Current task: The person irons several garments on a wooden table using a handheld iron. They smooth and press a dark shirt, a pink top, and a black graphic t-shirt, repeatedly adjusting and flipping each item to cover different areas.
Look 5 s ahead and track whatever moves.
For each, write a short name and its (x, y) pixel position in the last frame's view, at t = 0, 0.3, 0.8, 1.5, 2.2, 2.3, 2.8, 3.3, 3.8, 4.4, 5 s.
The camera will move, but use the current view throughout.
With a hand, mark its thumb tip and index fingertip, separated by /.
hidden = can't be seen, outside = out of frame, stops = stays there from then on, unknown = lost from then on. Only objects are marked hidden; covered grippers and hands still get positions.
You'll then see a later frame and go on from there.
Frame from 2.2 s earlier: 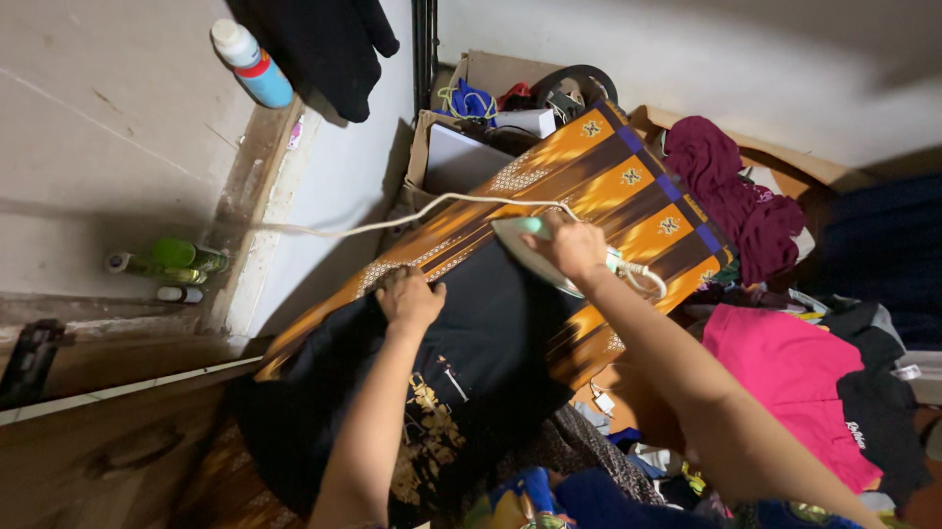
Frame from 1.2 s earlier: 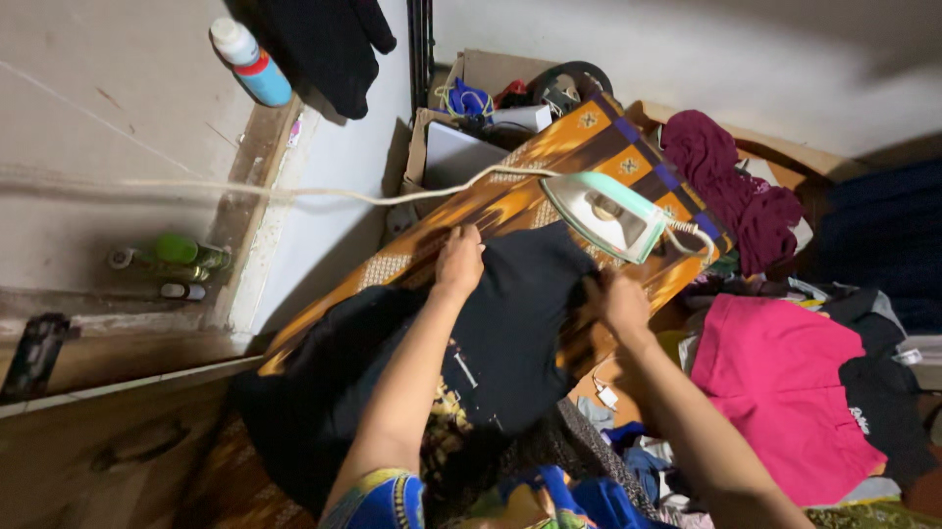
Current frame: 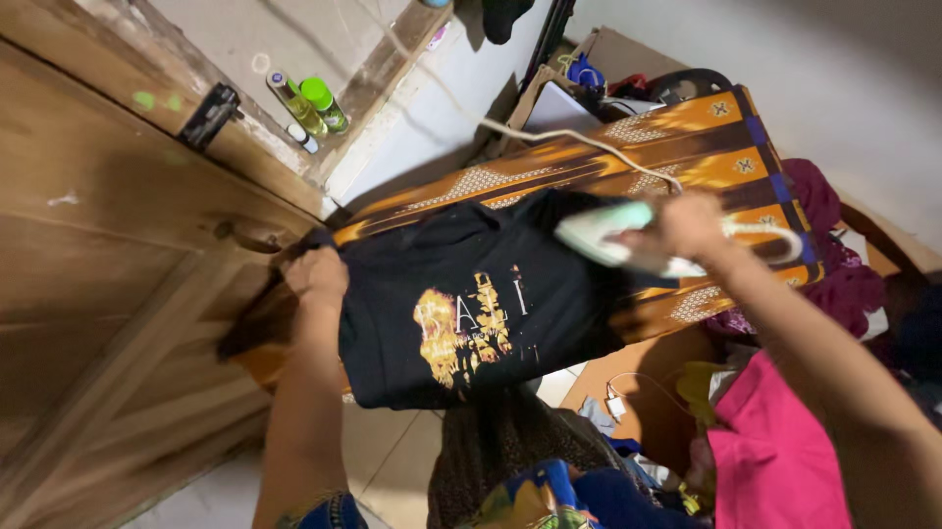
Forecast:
white and mint green iron: (633, 238) (560, 302) (550, 258) (525, 293) (433, 301) (425, 289) (396, 303) (450, 309) (626, 268) (708, 178) (700, 187)
black graphic t-shirt: (474, 306) (478, 305) (465, 304) (464, 303) (464, 304) (463, 308) (468, 310) (464, 304) (464, 304) (480, 286) (535, 291)
left hand: (336, 259)/(329, 255) (458, 238)/(452, 234) (489, 217)/(466, 179) (383, 253)/(369, 230) (343, 265)/(332, 263) (347, 283)/(339, 270) (336, 273)/(331, 275) (359, 277)/(344, 251) (445, 316)/(434, 274) (369, 264)/(340, 220) (464, 204)/(457, 198)
right hand: (619, 242)/(645, 202) (527, 317)/(538, 287) (536, 232)/(568, 226) (510, 278)/(533, 265) (423, 314)/(433, 287) (411, 289)/(429, 268) (386, 309)/(399, 284) (440, 300)/(461, 281) (610, 249)/(642, 237) (650, 175)/(660, 146) (736, 267)/(740, 257)

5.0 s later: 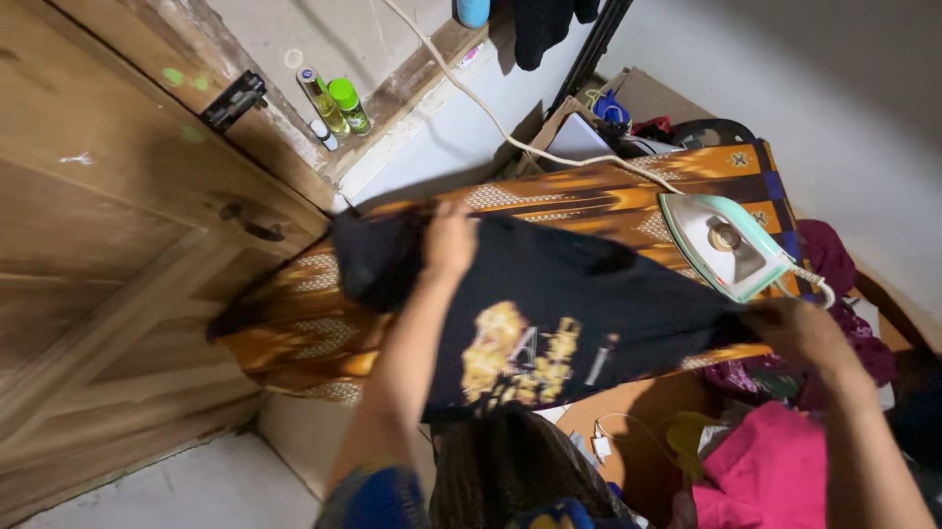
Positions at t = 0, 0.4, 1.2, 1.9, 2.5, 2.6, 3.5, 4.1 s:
white and mint green iron: (724, 242) (724, 242) (724, 242) (703, 220) (478, 273) (470, 241) (611, 270) (701, 228)
black graphic t-shirt: (537, 320) (557, 329) (553, 311) (551, 315) (539, 311) (536, 313) (545, 316) (555, 326)
left hand: (475, 222)/(469, 216) (446, 248)/(439, 235) (389, 272)/(375, 268) (399, 199)/(388, 209) (399, 245)/(389, 248) (399, 248)/(388, 249) (399, 253)/(386, 252) (412, 288)/(403, 319)
right hand: (742, 320)/(746, 310) (747, 372)/(768, 368) (591, 287)/(594, 253) (711, 209)/(720, 191) (452, 280)/(479, 264) (444, 240)/(472, 229) (584, 252)/(618, 249) (679, 222)/(702, 187)

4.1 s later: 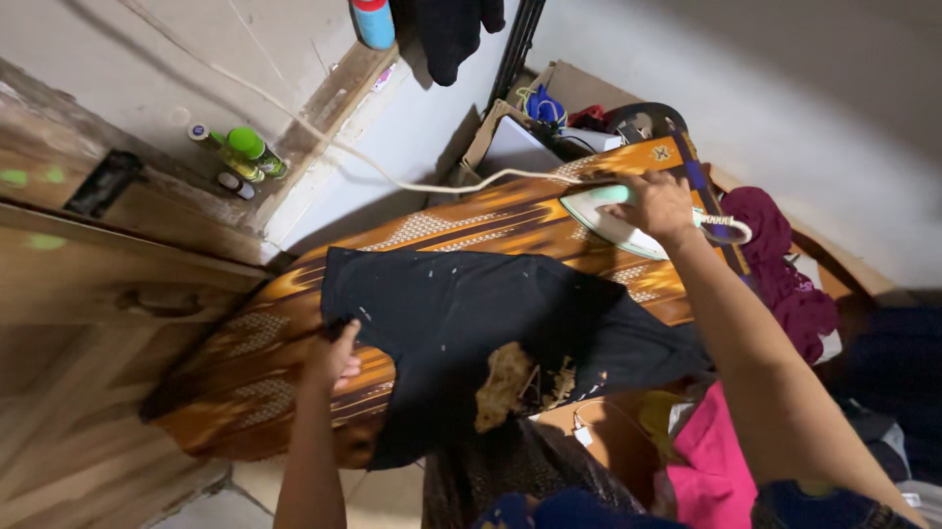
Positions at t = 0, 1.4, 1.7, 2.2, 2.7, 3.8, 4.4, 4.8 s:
white and mint green iron: (626, 216) (635, 192) stops
black graphic t-shirt: (500, 338) (529, 432) (435, 364) (397, 320) (430, 307) stops
left hand: (356, 323)/(355, 354) (347, 407)/(388, 395) (176, 328)/(244, 299) (230, 259)/(278, 256) (294, 237)/(303, 253) (340, 394)/(341, 394) (313, 369)/(304, 387) (294, 266)/(290, 279)
right hand: (606, 212)/(622, 173) (721, 436)/(705, 405) (637, 245)/(627, 240) (416, 189)/(410, 201) (512, 168)/(520, 167) (579, 331)/(580, 330) (584, 307)/(596, 299) (511, 194)/(520, 202)

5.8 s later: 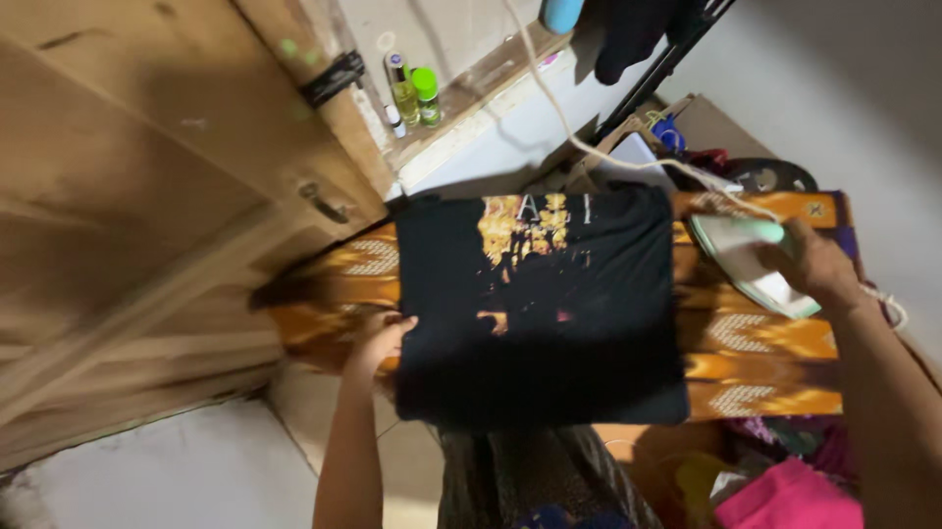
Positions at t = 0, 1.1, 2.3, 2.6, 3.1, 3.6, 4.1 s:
white and mint green iron: (758, 262) (471, 340) (550, 355) (633, 317) (740, 329) (752, 328) (752, 328)
black graphic t-shirt: (537, 306) (549, 304) (509, 304) (509, 304) (509, 304) (518, 309) (571, 160)
left hand: (414, 318)/(408, 326) (415, 347)/(412, 351) (439, 317)/(423, 281) (447, 317)/(429, 281) (412, 339)/(381, 317) (409, 394)/(392, 378) (367, 117)/(381, 106)
right hand: (757, 249)/(778, 237) (453, 354)/(471, 327) (521, 356)/(544, 339) (621, 293)/(654, 300) (732, 300)/(778, 281) (674, 410)/(675, 402) (851, 164)/(830, 151)

